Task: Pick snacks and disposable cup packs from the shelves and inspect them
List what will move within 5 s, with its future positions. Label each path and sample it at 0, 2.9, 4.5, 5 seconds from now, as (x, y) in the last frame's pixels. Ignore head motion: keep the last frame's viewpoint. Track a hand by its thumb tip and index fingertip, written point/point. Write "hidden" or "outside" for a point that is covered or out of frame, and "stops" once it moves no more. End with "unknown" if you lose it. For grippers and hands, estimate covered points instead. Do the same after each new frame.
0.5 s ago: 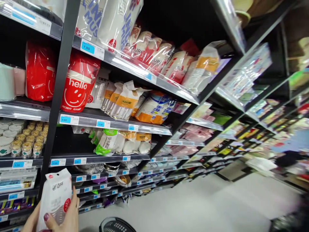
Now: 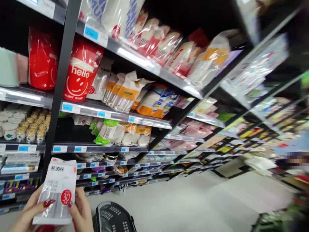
white pack of disposable cups: (57, 192) (57, 193) (64, 209) (63, 210)
left hand: (48, 197)/(51, 183) (47, 196)/(46, 173) (51, 230)/(60, 196) (50, 231)/(59, 195)
right hand: (70, 202)/(66, 190) (64, 219)/(73, 189) unknown

